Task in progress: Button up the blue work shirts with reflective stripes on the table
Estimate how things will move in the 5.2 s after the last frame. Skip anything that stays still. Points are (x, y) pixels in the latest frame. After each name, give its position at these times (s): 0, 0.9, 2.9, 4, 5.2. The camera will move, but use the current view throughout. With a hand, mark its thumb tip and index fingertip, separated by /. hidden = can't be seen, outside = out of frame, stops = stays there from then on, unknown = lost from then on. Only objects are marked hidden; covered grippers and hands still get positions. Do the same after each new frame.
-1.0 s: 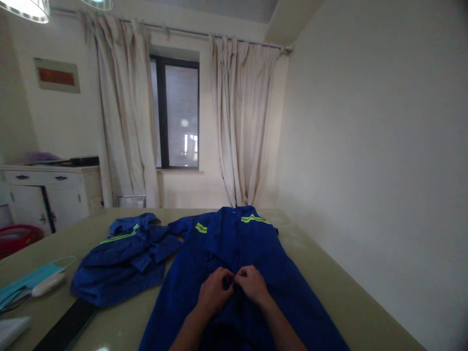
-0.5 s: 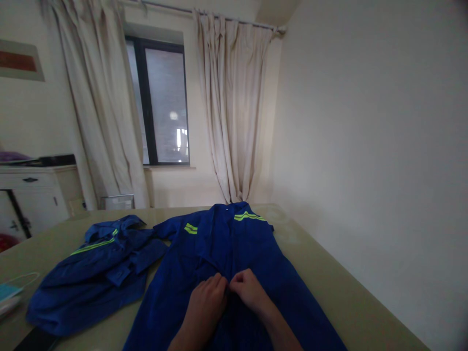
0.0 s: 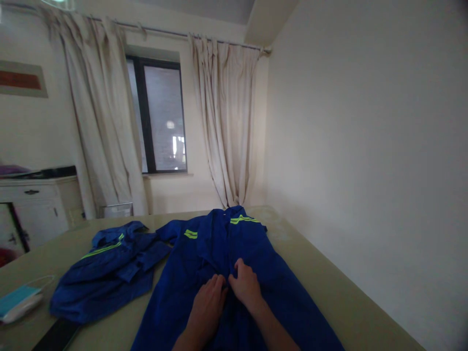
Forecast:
blue work shirt with reflective stripes: (227, 271) (224, 281) (228, 287) (220, 281) (219, 272)
left hand: (222, 288)/(226, 288) (210, 260)/(205, 264) (234, 326)/(240, 325) (218, 274)/(218, 275) (221, 276)/(223, 279)
right hand: (234, 275)/(234, 269) (241, 264)/(237, 269) (237, 275)/(236, 273) (221, 284)/(218, 268) (228, 274)/(227, 274)

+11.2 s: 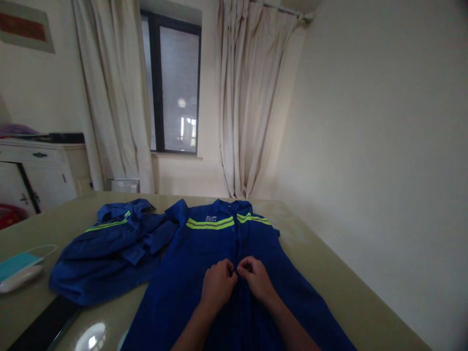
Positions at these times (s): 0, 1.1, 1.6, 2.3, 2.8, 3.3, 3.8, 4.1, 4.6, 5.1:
blue work shirt with reflective stripes: (233, 271) (233, 281) (236, 288) (240, 284) stops
left hand: (232, 272)/(233, 274) (235, 287)/(230, 267) (237, 306)/(240, 291) (235, 269)/(240, 272) (233, 269)/(238, 273) (233, 272)/(239, 272) (232, 271)/(238, 266) (232, 272)/(238, 265) (234, 272)/(241, 265) (237, 267)/(240, 265)

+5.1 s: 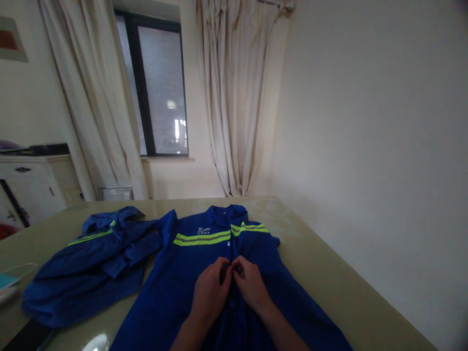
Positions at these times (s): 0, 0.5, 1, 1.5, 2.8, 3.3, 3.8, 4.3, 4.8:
blue work shirt with reflective stripes: (230, 286) (230, 284) (230, 285) (230, 288) (227, 296) stops
left hand: (226, 268)/(230, 266) (224, 267)/(228, 264) (224, 272)/(232, 266) (219, 268)/(227, 265) (221, 262)/(226, 256) (220, 259)/(225, 260) (225, 260)/(231, 262) stops
right hand: (233, 271)/(230, 270) (233, 269)/(231, 270) (230, 266)/(230, 268) (233, 266)/(229, 266) (233, 265)/(233, 260) (230, 262)/(226, 259) (233, 258)/(227, 255) (233, 257)/(230, 257) (233, 260)/(228, 260)

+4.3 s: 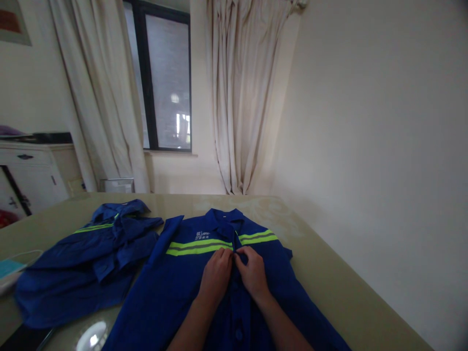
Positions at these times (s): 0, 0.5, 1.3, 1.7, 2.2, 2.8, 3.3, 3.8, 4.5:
blue work shirt with reflective stripes: (233, 294) (233, 294) (233, 296) (232, 296) (232, 296) (227, 293) (225, 286) (222, 284) (225, 286)
left hand: (228, 257)/(234, 260) (229, 257)/(234, 261) (233, 255)/(234, 256) (229, 256)/(231, 255) (225, 253)/(229, 256) (220, 254)/(222, 241) (225, 233)/(220, 235) (222, 234)/(226, 225) (222, 237)/(223, 226)
right hand: (237, 254)/(234, 254) (237, 257)/(232, 257) (235, 257)/(232, 257) (235, 253)/(234, 257) (237, 252)/(234, 254) (225, 262)/(226, 248) (213, 276)/(221, 250) (212, 265)/(217, 248) (283, 238)/(280, 235)

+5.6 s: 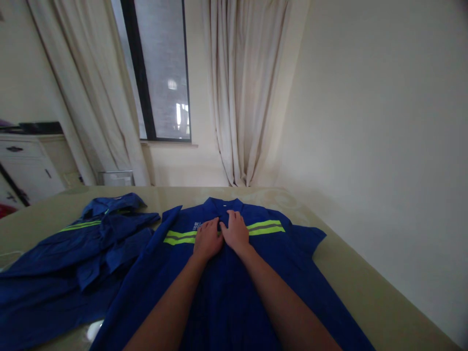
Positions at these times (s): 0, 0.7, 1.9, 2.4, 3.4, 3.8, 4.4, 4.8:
left hand: (220, 230)/(221, 219) (222, 225)/(226, 219) (225, 222)/(229, 215) (224, 217)/(227, 211) (221, 218)/(224, 213) (224, 222)/(227, 219) stops

